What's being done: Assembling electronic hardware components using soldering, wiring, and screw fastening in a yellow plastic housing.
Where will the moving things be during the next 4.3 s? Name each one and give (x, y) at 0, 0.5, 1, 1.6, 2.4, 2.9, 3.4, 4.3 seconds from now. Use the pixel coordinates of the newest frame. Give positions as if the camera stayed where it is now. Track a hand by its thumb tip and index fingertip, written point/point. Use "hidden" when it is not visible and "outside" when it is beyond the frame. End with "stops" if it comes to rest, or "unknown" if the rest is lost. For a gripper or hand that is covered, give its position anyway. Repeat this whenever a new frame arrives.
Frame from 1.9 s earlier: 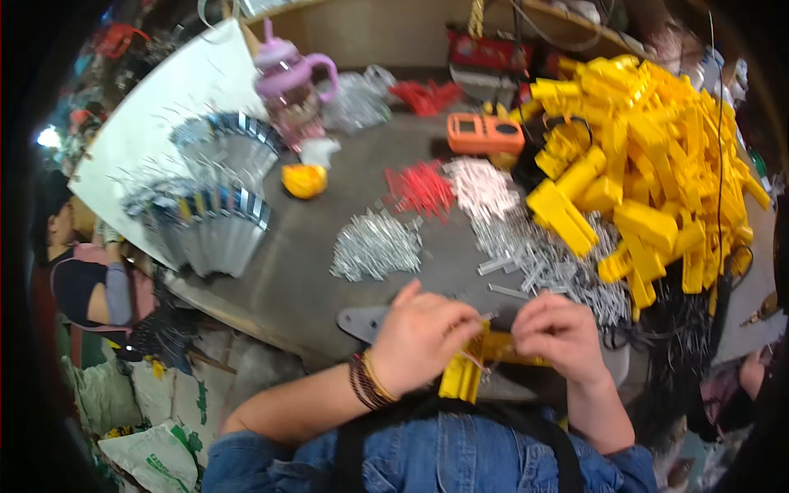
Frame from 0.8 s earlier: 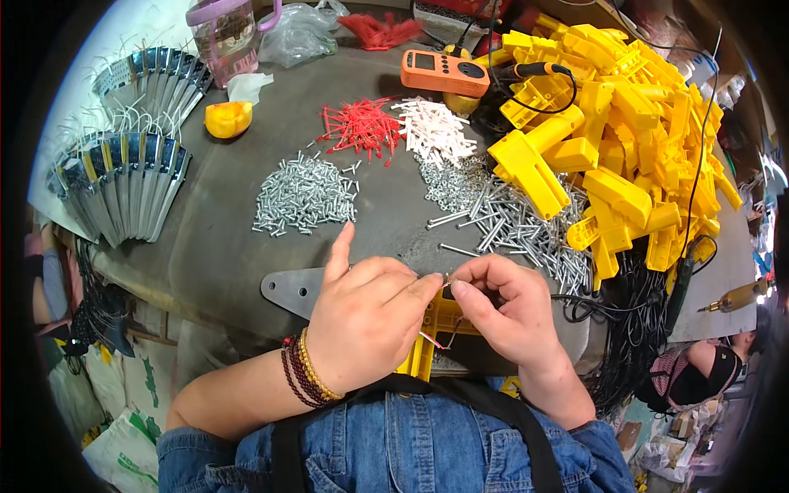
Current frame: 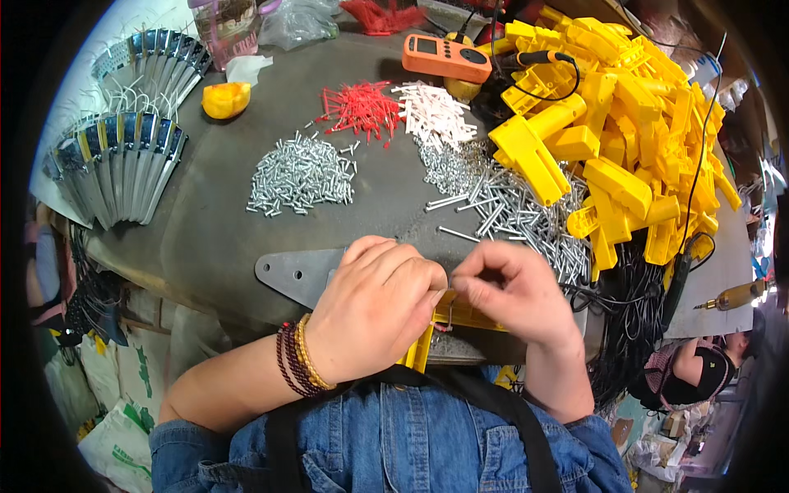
open yellow housing with metal blade: (435, 313) (434, 312) (419, 308) (428, 306) (404, 268) (426, 280) (418, 261) (414, 268)
blue solder spool: hidden hidden hidden hidden outside outside outside (249, 169)
left hand: (421, 298)/(428, 285) (423, 302)/(428, 290) (430, 310)/(428, 298) (422, 297)/(418, 294) (345, 309)/(351, 230) (326, 294)/(346, 263) (307, 296)/(338, 281) (238, 205)/(259, 143)
right hand: (461, 287)/(462, 284) (459, 310)/(462, 298) (455, 308)/(459, 299) (451, 307)/(455, 293) (550, 109)/(553, 107) outside outside (283, 195)/(247, 159)

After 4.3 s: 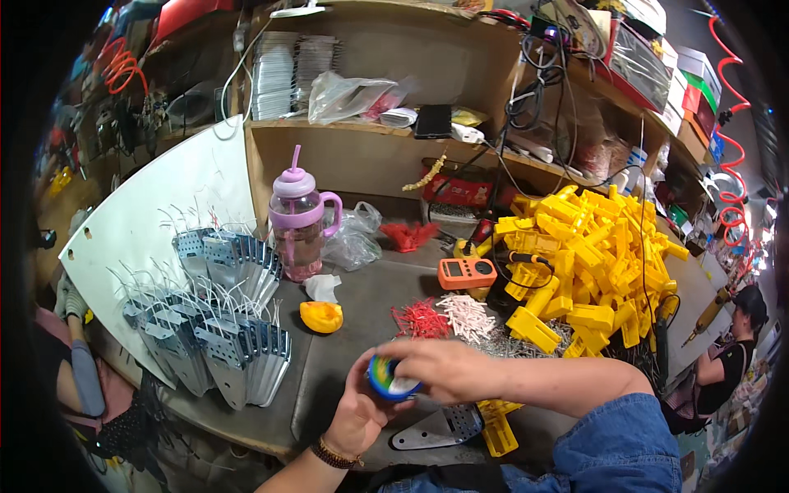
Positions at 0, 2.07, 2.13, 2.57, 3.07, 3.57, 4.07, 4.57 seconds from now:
blue solder spool: (392, 377) (356, 280) (366, 282) stops
thin piece of solder wire: hidden hidden hidden hidden (375, 285) (492, 372) (482, 362) (484, 370)
left hand: (386, 398)/(375, 356) (360, 268)/(349, 258) (365, 266)/(361, 246) (441, 323)/(450, 318) (382, 311)/(381, 300) (484, 376)/(473, 373) (474, 365)/(463, 363) (474, 441)/(462, 407)

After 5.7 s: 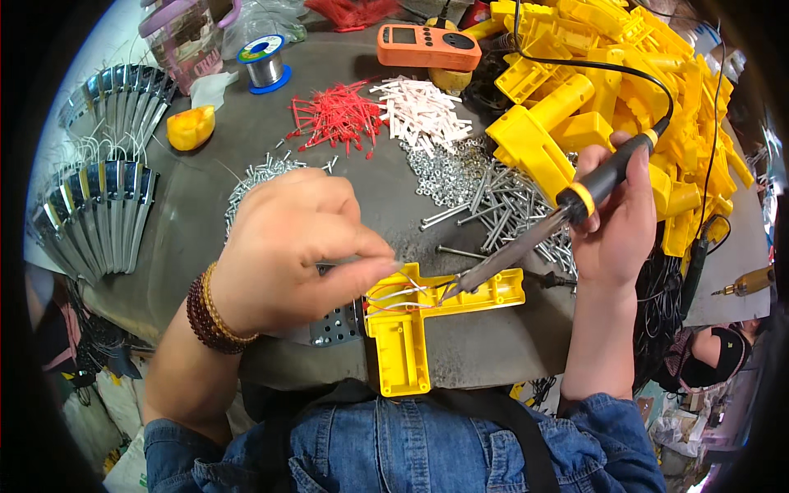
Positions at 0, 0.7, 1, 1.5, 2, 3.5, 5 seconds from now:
black and yellow soldering iron: (604, 179) (587, 175) (587, 174) (585, 176) (602, 180) (603, 188) (533, 47)
thin piece of solder wire: (413, 281) (419, 284) (417, 285) (417, 284) (424, 293) (429, 308) hidden
left hand: (372, 265)/(377, 256) (373, 270)/(375, 264) (375, 275)/(376, 266) (382, 276)/(383, 266) (385, 284)/(383, 275) (398, 307)/(396, 294) (374, 351)/(364, 267)
right hand: (648, 155)/(617, 135) (625, 153)/(594, 137) (624, 153)/(592, 135) (625, 153)/(594, 135) (641, 158)/(607, 136) (647, 166)/(607, 139) (565, 42)/(543, 19)

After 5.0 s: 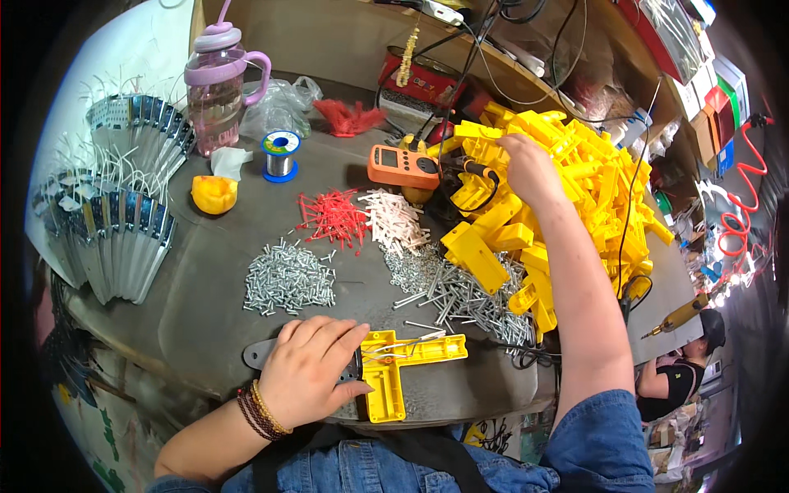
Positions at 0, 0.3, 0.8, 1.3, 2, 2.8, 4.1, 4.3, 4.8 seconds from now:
open yellow housing with metal blade: (381, 357) (380, 357) (380, 357) (381, 356) (379, 357) (371, 371) (377, 376) stops
left hand: (362, 392)/(360, 330) (361, 394)/(359, 332) (360, 392)/(363, 332) (362, 393)/(361, 333) (357, 394)/(359, 333) (367, 376)/(363, 368) (367, 381)/(372, 368) (370, 377)/(373, 363) (373, 379)/(369, 366)
right hand: (506, 164)/(493, 144) (513, 178)/(500, 166) (527, 165)/(508, 150) (485, 151)/(476, 151) (499, 140)/(493, 135) (431, 357)/(428, 346) (413, 373)/(413, 361) (428, 374)/(428, 358) (415, 365)/(428, 358)

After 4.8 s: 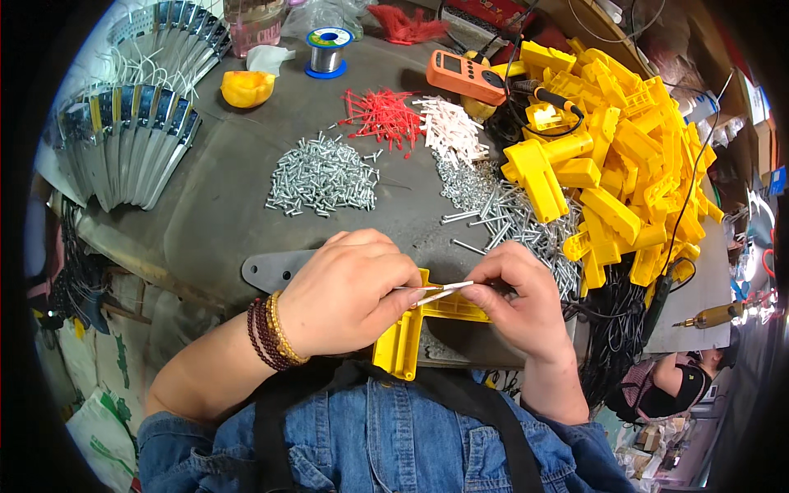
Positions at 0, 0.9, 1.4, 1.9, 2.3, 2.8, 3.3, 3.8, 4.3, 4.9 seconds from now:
open yellow housing with metal blade: (411, 302) (416, 304) (419, 300) (426, 294) (442, 276) (422, 269) (415, 277) (414, 278) (405, 307) (409, 310)
green and orange screwdriver: hidden hidden hidden hidden (521, 47) (575, 24) (503, 221) (509, 268) hidden hidden
left hand: (409, 303)/(407, 287) (397, 286)/(414, 281) (405, 287)/(415, 277) (410, 289)/(421, 279) (408, 290)/(420, 274) (399, 265)/(411, 257) (403, 264)/(405, 252) (400, 271)/(424, 243) (400, 270)/(423, 243) (403, 282)/(416, 251)
right hand: (459, 293)/(475, 288) (461, 293)/(461, 284) (508, 217)/(504, 193) (532, 47)/(530, 43) (523, 50)/(512, 47) (582, 27)/(578, 17) (503, 219)/(511, 197) (517, 222)/(482, 284) (486, 239)/(459, 296) (459, 218)/(457, 278)

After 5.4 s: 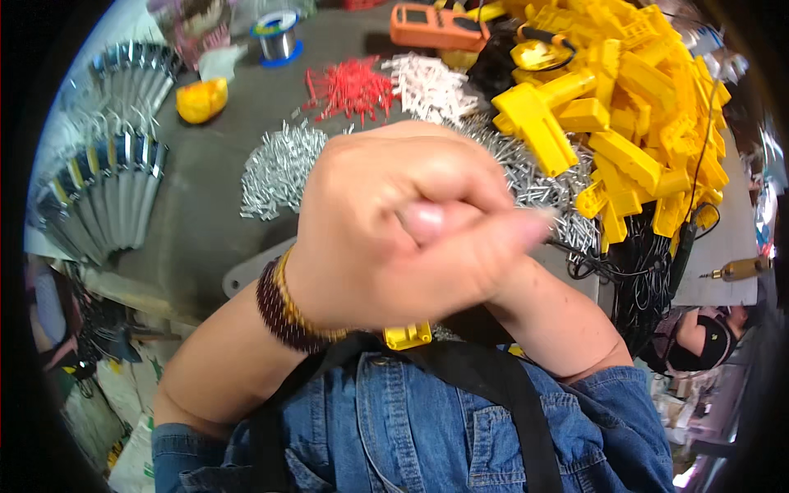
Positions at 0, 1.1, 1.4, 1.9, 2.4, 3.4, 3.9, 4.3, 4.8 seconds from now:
open yellow housing with metal blade: (407, 334) (392, 261) (388, 263) (381, 264) (381, 267) (396, 266) (375, 267) (379, 277) (390, 266)
yellow T-shaped housing cover: (535, 121) (535, 121) (535, 121) (535, 121) (535, 121) (658, 295) (420, 263) (401, 275) (395, 269)
black power cord: hidden (521, 263) (517, 263) (516, 264) (552, 286) stops
left hand: (516, 239)/(497, 212) (415, 333)/(397, 329) (410, 310)/(399, 293) (383, 291)/(389, 259) (384, 296)/(388, 265) (396, 291)/(392, 267) (383, 281)/(385, 213) (394, 293)/(394, 227) (393, 270)/(401, 216)
right hand: (391, 197)/(349, 203) (516, 265)/(517, 254) (509, 269)/(514, 255) (504, 272)/(510, 255) (551, 191)/(570, 164) (600, 327)/(581, 293) (464, 273)/(471, 226) (451, 283)/(450, 239) (473, 204)/(474, 189)

